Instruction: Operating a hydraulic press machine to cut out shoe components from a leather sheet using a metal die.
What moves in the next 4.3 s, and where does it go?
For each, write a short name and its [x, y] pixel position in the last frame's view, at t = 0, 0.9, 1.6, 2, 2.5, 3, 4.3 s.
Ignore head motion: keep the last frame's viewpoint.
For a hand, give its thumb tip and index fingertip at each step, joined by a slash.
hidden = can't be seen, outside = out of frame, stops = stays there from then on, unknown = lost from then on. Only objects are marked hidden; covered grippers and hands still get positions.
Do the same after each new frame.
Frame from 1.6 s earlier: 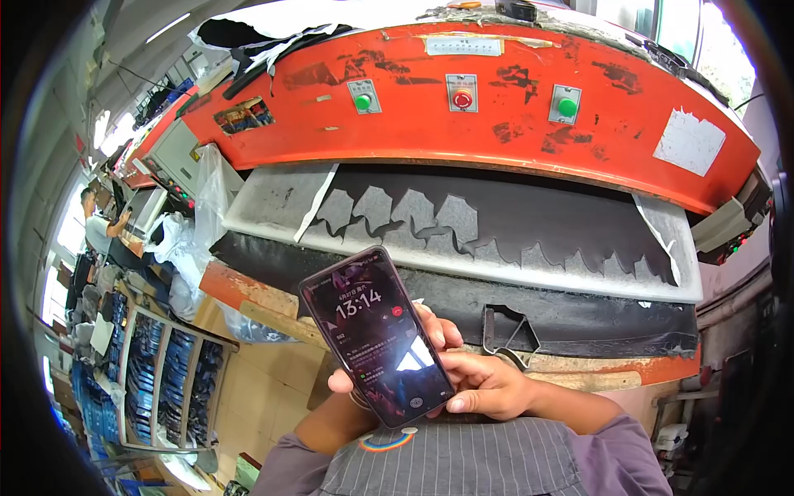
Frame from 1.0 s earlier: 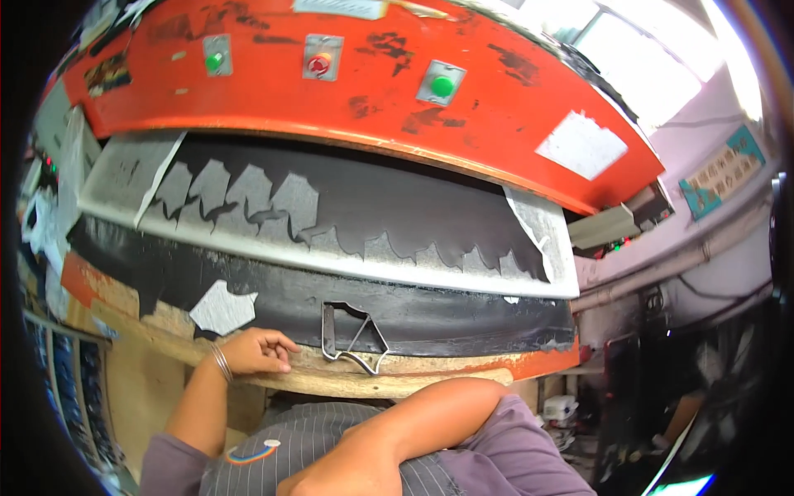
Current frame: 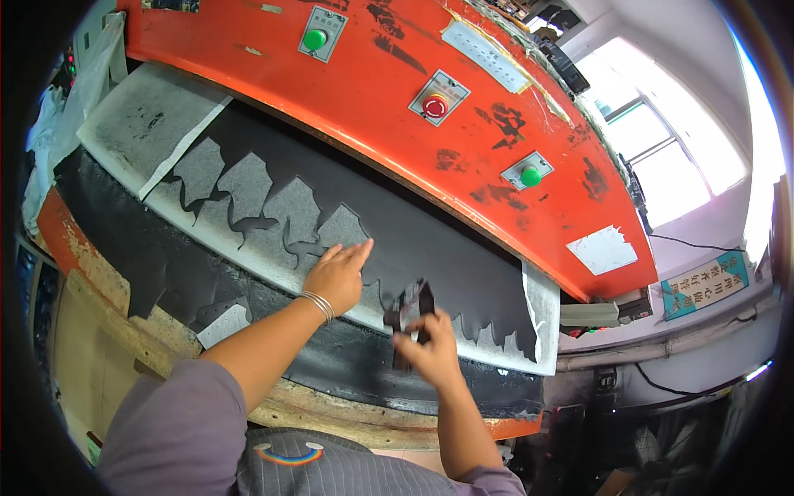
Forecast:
metal cutting die: [411, 316] [403, 275] [418, 241] [418, 241] [418, 241] [418, 241] [454, 241]
left hand: [357, 273]/[369, 240] [351, 284]/[360, 245] [344, 218]/[347, 197] [283, 59]/[267, 78] [361, 351]/[347, 355] [355, 345]/[353, 357] [413, 267]/[414, 225]
right hand: [396, 342]/[412, 330] [383, 315]/[414, 283] [442, 276]/[484, 252] [564, 196]/[599, 196] [345, 390]/[362, 363] [375, 342]/[385, 319] [437, 285]/[473, 256]

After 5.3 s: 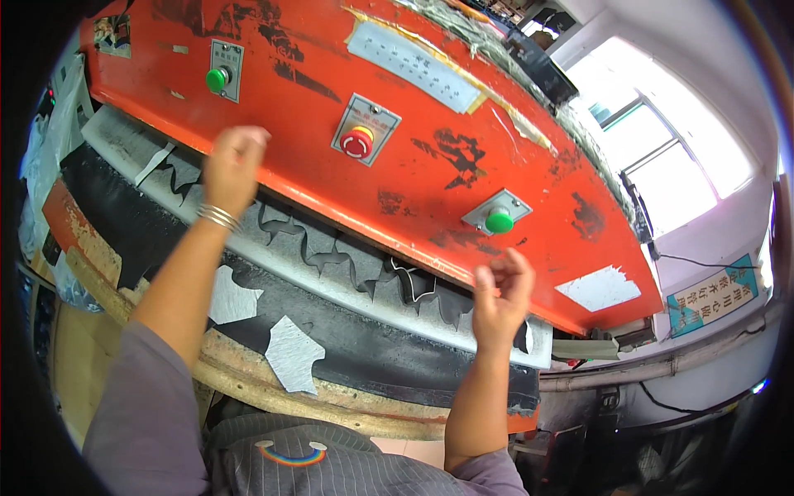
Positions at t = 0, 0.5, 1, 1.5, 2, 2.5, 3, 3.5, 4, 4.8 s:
metal cutting die: [413, 281] [415, 285] [417, 289] [419, 292] [441, 363] [457, 311] stops
black leather piece: hidden hidden hidden hidden [365, 402] [366, 408] [366, 408] [366, 408] [366, 408] [329, 343]
left hand: [257, 140]/[261, 140] [286, 257]/[282, 270] [368, 396]/[366, 397] [381, 321]/[382, 313] [389, 365]/[371, 364] [416, 333]/[415, 291] [417, 339]/[419, 296] [411, 328]/[410, 288] [208, 75]/[209, 99] [340, 347]/[329, 319]
right hand: [478, 274]/[509, 254] [412, 354]/[419, 339] [364, 422]/[371, 398] [401, 313]/[413, 293] [426, 377]/[426, 368] [441, 336]/[466, 307] [441, 349]/[473, 320] [439, 345]/[479, 317] [488, 246]/[509, 234] [393, 417]/[402, 394]

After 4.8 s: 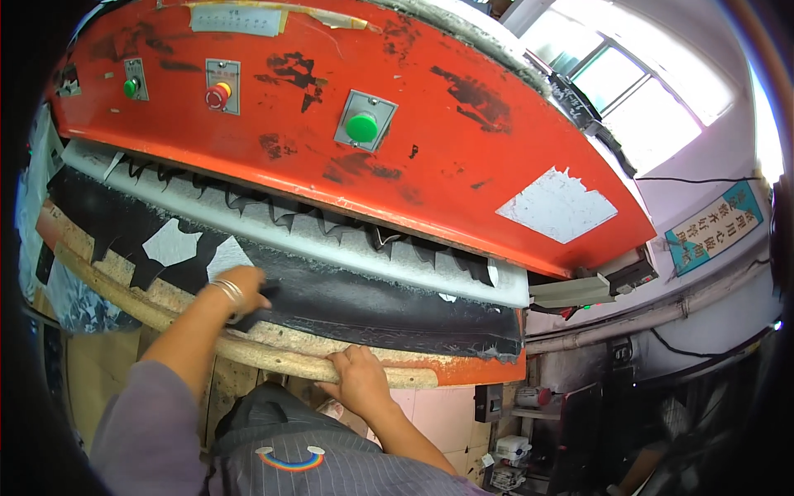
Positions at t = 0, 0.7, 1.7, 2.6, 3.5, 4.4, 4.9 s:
metal cutting die: [388, 237] [375, 245] [426, 239] [411, 253] hidden [427, 275] [446, 349]
black leather piece: [254, 301] [232, 354] stops
white-backed leather piece: hidden hidden [332, 368] [332, 368] [336, 299] [287, 354] [287, 354]
left hand: [268, 306]/[260, 280] [355, 219]/[360, 225] [392, 266]/[388, 226] [216, 145]/[190, 126] [318, 302]/[305, 276] [393, 268]/[381, 263] [425, 347]/[429, 353]
right hand: [324, 381]/[333, 356] [370, 279]/[379, 268] [421, 282]/[454, 254] [399, 273]/[423, 242] [358, 392]/[366, 360] [410, 302]/[431, 282] [444, 378]/[441, 353]

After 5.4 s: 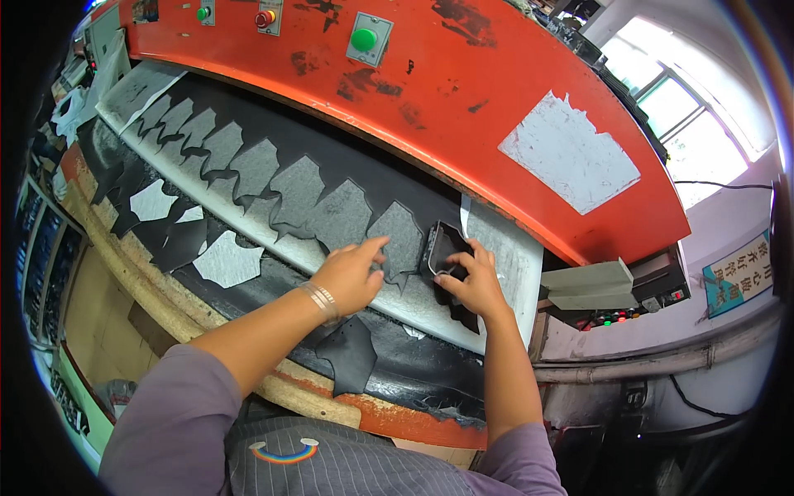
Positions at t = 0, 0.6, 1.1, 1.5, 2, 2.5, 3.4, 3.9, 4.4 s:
metal cutting die: [445, 253] [447, 251] [444, 247] [404, 374] stops
black leather piece: [349, 356] [349, 356] [349, 356] [349, 356] [349, 356] [349, 356] [349, 356] [376, 303] [396, 346]
left hand: [380, 275]/[386, 239] [399, 286]/[403, 236] [391, 285]/[397, 233] [377, 277]/[385, 224] [395, 288]/[400, 240] [381, 263]/[384, 224] [155, 57]/[146, 44] [372, 290]/[360, 273] [387, 350]/[381, 335]
right hand: [439, 283]/[450, 263] [444, 299]/[477, 260] [437, 297]/[469, 258] [449, 292]/[489, 261] [448, 305]/[484, 271] [473, 312]/[500, 284] [331, 102]/[362, 96] [360, 374]/[382, 363] [367, 394]/[383, 376]

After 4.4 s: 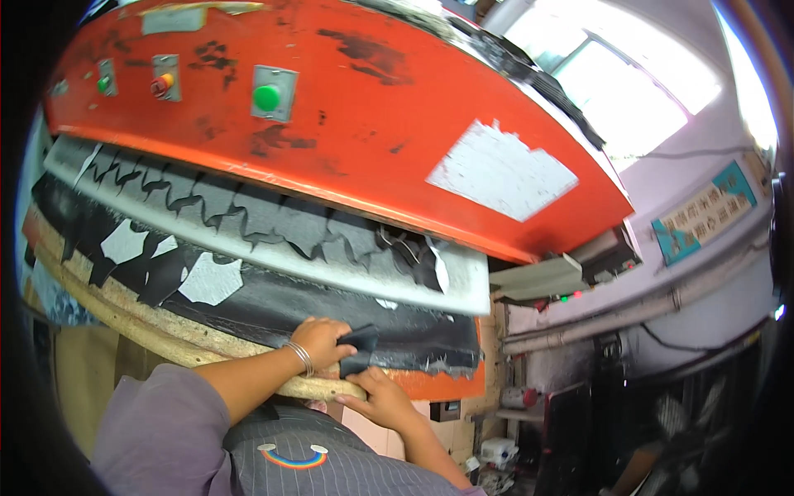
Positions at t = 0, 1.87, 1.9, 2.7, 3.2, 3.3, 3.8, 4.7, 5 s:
white-backed leather piece: [123, 243] [123, 243] [123, 243] [123, 243] [152, 283] [149, 284] [93, 254] [142, 316] [149, 374]
black leather piece: [357, 347] [223, 311] [216, 310] hidden hidden hidden hidden hidden hidden
black leather piece: hidden [406, 245] [408, 243] [442, 377] [235, 296] [236, 297] [256, 308] [228, 302] [225, 309]
black leather piece: [110, 279] [110, 279] [110, 279] [103, 254] [93, 248] [90, 247] [76, 238] [119, 335] [136, 361]
black leather piece: [101, 269] [101, 269] [101, 269] [101, 269] [130, 315] [127, 318] [79, 302] [140, 384] [164, 406]
left hand: [352, 351]/[343, 338] [226, 307]/[213, 293] [222, 305]/[211, 291] [121, 245]/[110, 236] [166, 281]/[159, 261] [164, 278]/[158, 262] [112, 253]/[109, 237] [153, 316]/[137, 300] [166, 370]/[157, 356]
right hand: [342, 395]/[353, 375] [397, 263]/[413, 232] [400, 262]/[416, 229] [438, 361]/[443, 357] [225, 312]/[251, 286] [223, 314]/[253, 283] [252, 303]/[256, 296] [221, 311]/[235, 271] [218, 316]/[232, 271]

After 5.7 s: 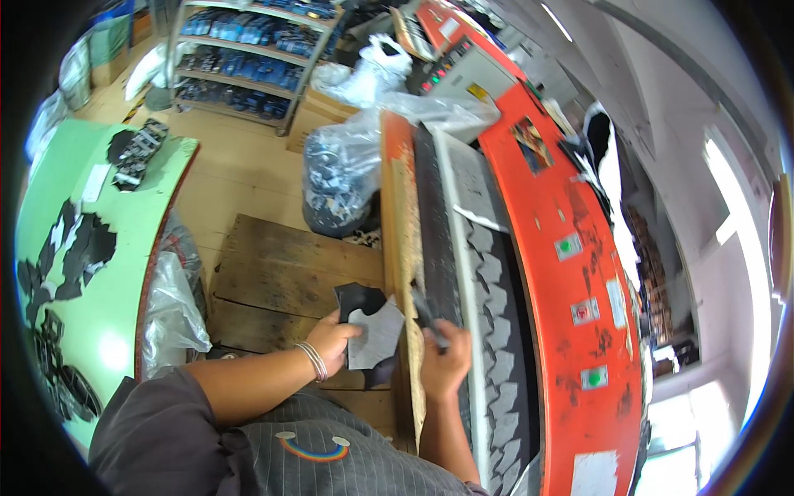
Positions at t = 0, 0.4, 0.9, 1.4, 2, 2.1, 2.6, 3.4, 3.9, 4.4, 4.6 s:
metal cutting die: [448, 494] [448, 494] [448, 494] [448, 494] [448, 494] [448, 494] [448, 494] [448, 494] [436, 493] [435, 495] [434, 477]
large black leather sheet: [511, 325] [511, 325] [511, 325] [511, 325] [497, 310] [498, 313] [495, 311] [486, 326] [478, 313] stops
black leather piece: [428, 317] [223, 299] hidden hidden hidden hidden hidden hidden hidden hidden hidden
left hand: [361, 322]/[367, 309] [212, 299]/[219, 305] [108, 270]/[111, 275] [394, 195]/[396, 198] [480, 202]/[477, 196] [486, 204]/[481, 197] [495, 214]/[489, 207] [465, 189]/[460, 182] [439, 244]/[456, 233] [431, 225]/[437, 220] [457, 197]/[456, 194]
right hand: [427, 338]/[432, 327] [233, 362]/[225, 333] [249, 358]/[246, 335] [481, 385]/[487, 386] [501, 352]/[497, 370] [500, 357]/[500, 374] [504, 362]/[502, 368] [464, 359]/[461, 363] outside [442, 489]/[453, 493] [449, 477]/[454, 484]

